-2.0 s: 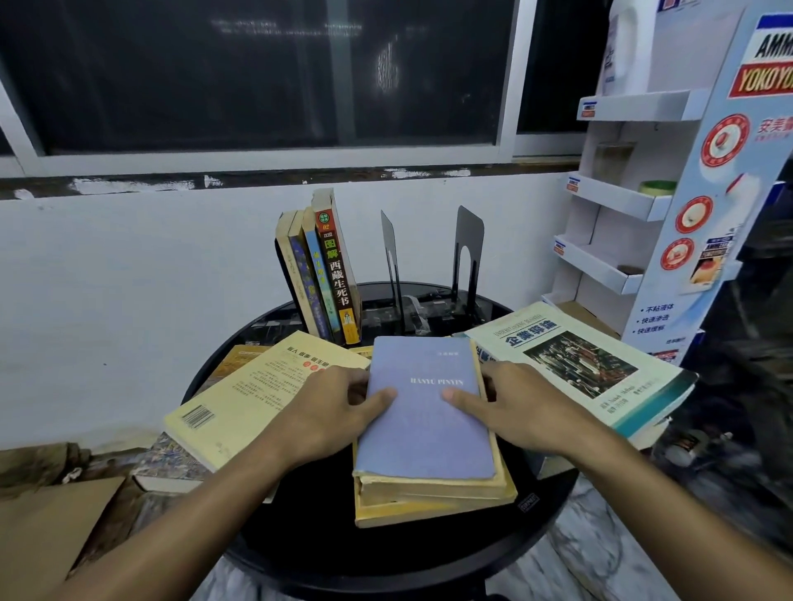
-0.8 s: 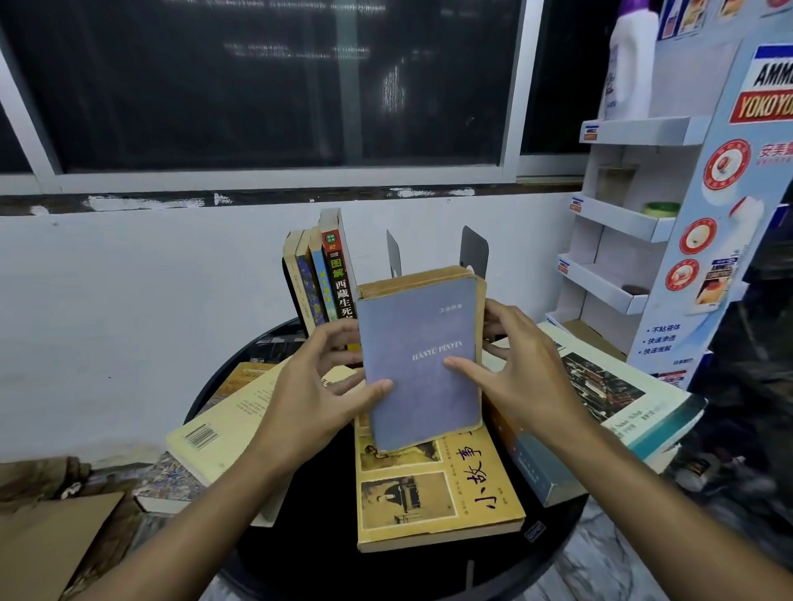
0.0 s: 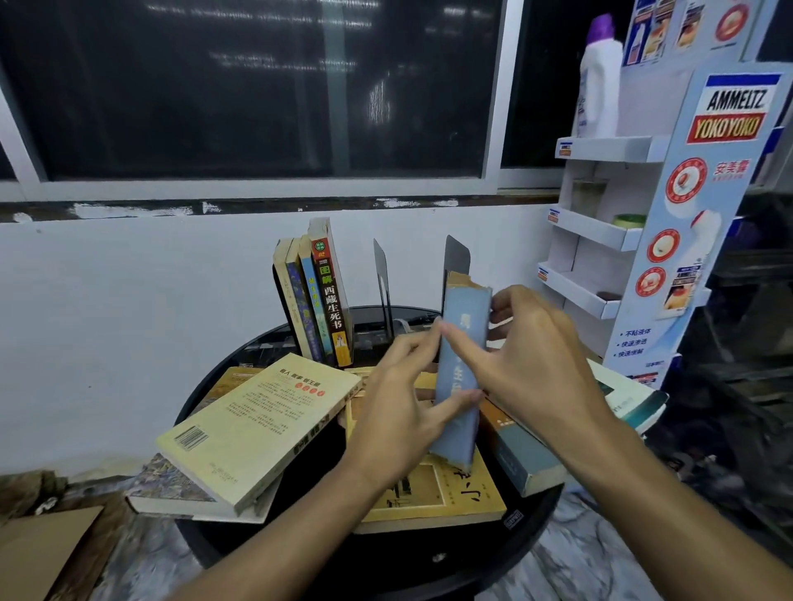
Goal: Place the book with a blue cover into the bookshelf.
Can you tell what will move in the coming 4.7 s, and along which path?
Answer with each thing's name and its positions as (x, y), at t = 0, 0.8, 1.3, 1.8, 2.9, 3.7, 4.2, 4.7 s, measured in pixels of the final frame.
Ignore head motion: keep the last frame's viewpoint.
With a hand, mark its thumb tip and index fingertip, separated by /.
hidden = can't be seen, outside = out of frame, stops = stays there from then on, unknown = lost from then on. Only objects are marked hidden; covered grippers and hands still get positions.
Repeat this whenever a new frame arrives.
thick blue book: (461, 369) (494, 341) (366, 240) (298, 228) (296, 267) (295, 272) (302, 276) (297, 271)
left hand: (482, 389)/(448, 315) (466, 361)/(453, 309) (334, 278)/(326, 234) (323, 273)/(317, 230) (314, 276)/(307, 230) (310, 278)/(306, 232) (311, 277)/(308, 233) (306, 295)/(299, 245)
right hand: (443, 323)/(484, 309) (473, 298)/(513, 306) (423, 248)/(458, 254) (365, 229)/(396, 230) (342, 270)/(366, 268) (343, 288)/(351, 256) (348, 291)/(348, 260) (354, 309)/(370, 283)

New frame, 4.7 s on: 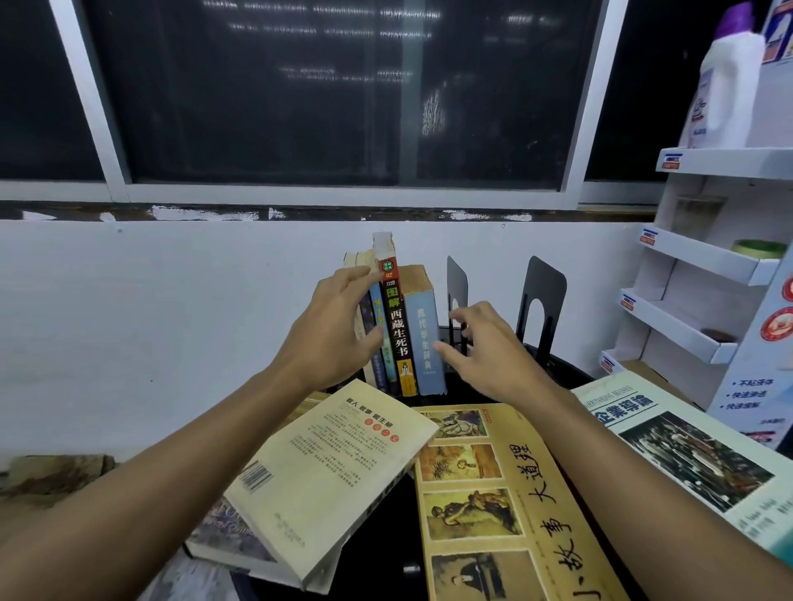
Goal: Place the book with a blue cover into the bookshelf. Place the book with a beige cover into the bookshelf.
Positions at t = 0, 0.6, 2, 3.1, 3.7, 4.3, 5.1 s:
beige paperback book: (331, 473) (335, 471) (374, 406) (479, 318) (470, 297) (445, 300) (443, 319)
left hand: (384, 322)/(379, 264) (341, 442)/(319, 395) (378, 408)/(361, 370) (424, 320)/(431, 279) (428, 329)/(427, 279) stops
right hand: (434, 340)/(450, 309) (397, 450)/(439, 432) (414, 374)/(439, 334) (493, 290)/(516, 251) (482, 276)/(501, 239) (450, 301)/(461, 271) (446, 316)/(455, 287)

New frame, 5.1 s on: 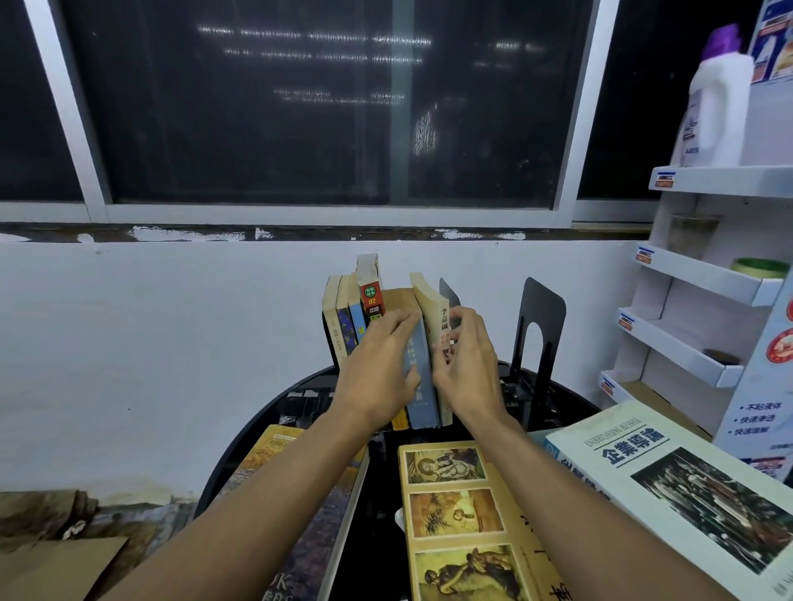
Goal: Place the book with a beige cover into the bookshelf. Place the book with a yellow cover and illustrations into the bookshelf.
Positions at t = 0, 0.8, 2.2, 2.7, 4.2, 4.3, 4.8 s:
beige paperback book: (436, 347) (441, 354) (463, 356) stops
yellow illustrated book: (473, 535) (473, 535) (509, 572) (506, 575) (487, 426) (485, 425) (516, 453)
left hand: (416, 359)/(415, 304) (418, 359)/(417, 304) (433, 502)/(417, 495) (434, 507)/(413, 503) (412, 420)/(391, 342) (419, 425)/(394, 353) (475, 462)/(471, 385)
right hand: (438, 343)/(448, 312) (437, 350)/(432, 294) (522, 510)/(552, 509) (515, 521)/(533, 494) (537, 404)/(573, 386) (535, 402)/(565, 383) (531, 393)/(547, 356)

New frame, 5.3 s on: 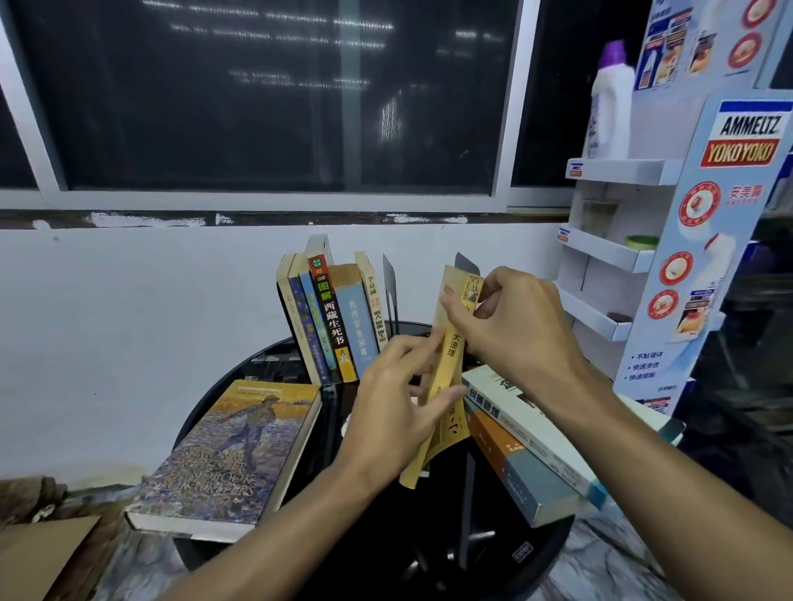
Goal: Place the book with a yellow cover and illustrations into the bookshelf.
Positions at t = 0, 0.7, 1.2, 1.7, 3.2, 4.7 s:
yellow illustrated book: (449, 366) (446, 350) (422, 333) (412, 315) (373, 197) (383, 296)
left hand: (463, 386)/(445, 317) (421, 332)/(416, 294) (378, 298)/(369, 257) (374, 299)/(364, 258) (361, 310)/(355, 266) (360, 307)/(356, 263)
right hand: (444, 289)/(474, 311) (462, 265)/(492, 266) (424, 249)/(452, 248) (407, 235)/(432, 229) (359, 121)/(373, 105) (371, 257)/(386, 251)

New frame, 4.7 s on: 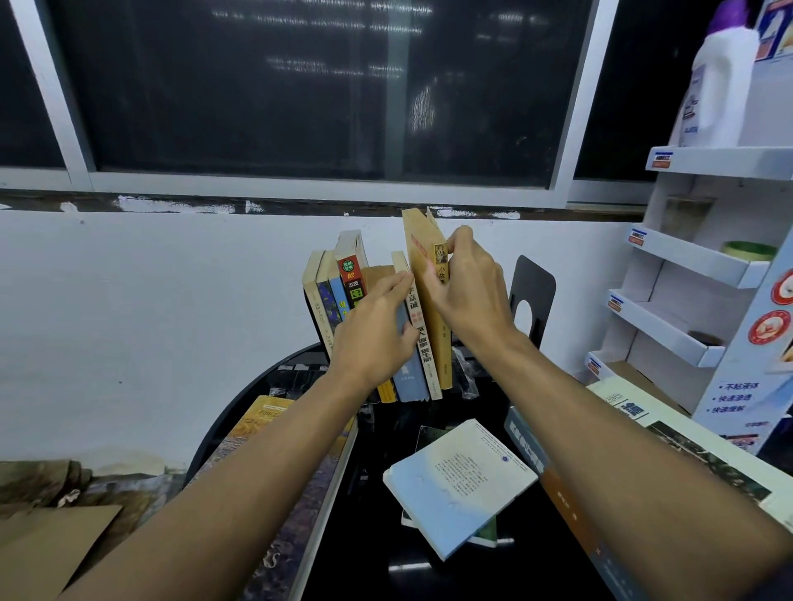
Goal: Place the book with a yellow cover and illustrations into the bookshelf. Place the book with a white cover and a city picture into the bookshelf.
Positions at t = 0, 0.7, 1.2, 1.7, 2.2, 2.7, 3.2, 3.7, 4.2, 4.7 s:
white book with city picture: (694, 452) (694, 452) (694, 452) (694, 452) (761, 509) (759, 515) (713, 517) (704, 508) (724, 500) (780, 414)
left hand: (411, 320)/(407, 266) (417, 321)/(410, 265) (422, 322)/(412, 267) (486, 382)/(481, 334) (572, 459)/(548, 408) (583, 463)/(547, 417) (566, 434)/(556, 408) (579, 439)/(555, 430) (587, 426)/(559, 392) (578, 364)/(550, 311)
right hand: (427, 260)/(447, 254) (430, 287)/(427, 241) (433, 291)/(430, 236) (534, 363)/(528, 332) (661, 441)/(653, 397) (672, 452)/(665, 422) (675, 475)/(678, 440) (659, 448)/(655, 443) (670, 426)/(674, 408) (696, 356)/(717, 319)

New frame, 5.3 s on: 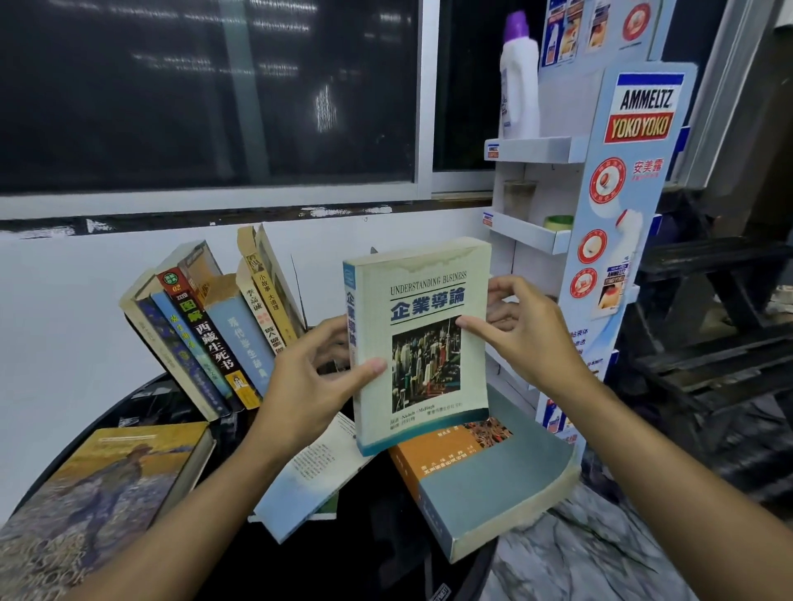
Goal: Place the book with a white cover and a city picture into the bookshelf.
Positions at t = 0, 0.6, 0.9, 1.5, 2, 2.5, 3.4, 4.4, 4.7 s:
white book with city picture: (421, 347) (421, 369) (436, 363) (423, 350) (351, 311) (327, 288) (308, 300) (298, 306) (299, 307)
left hand: (383, 365)/(369, 320) (445, 375)/(423, 311) (459, 393)/(428, 319) (379, 337)/(375, 292) (302, 308)/(295, 272) (308, 308)/(306, 293) (302, 304)/(308, 290) (256, 274)/(257, 238) (258, 274)/(258, 235)
right hand: (458, 321)/(483, 288) (402, 307)/(446, 284) (430, 288)/(470, 289) (418, 264)/(447, 252) (362, 242)/(389, 235) (335, 243)/(357, 233) (309, 268)/(330, 265) (305, 312)/(301, 244) (302, 312)/(300, 245)

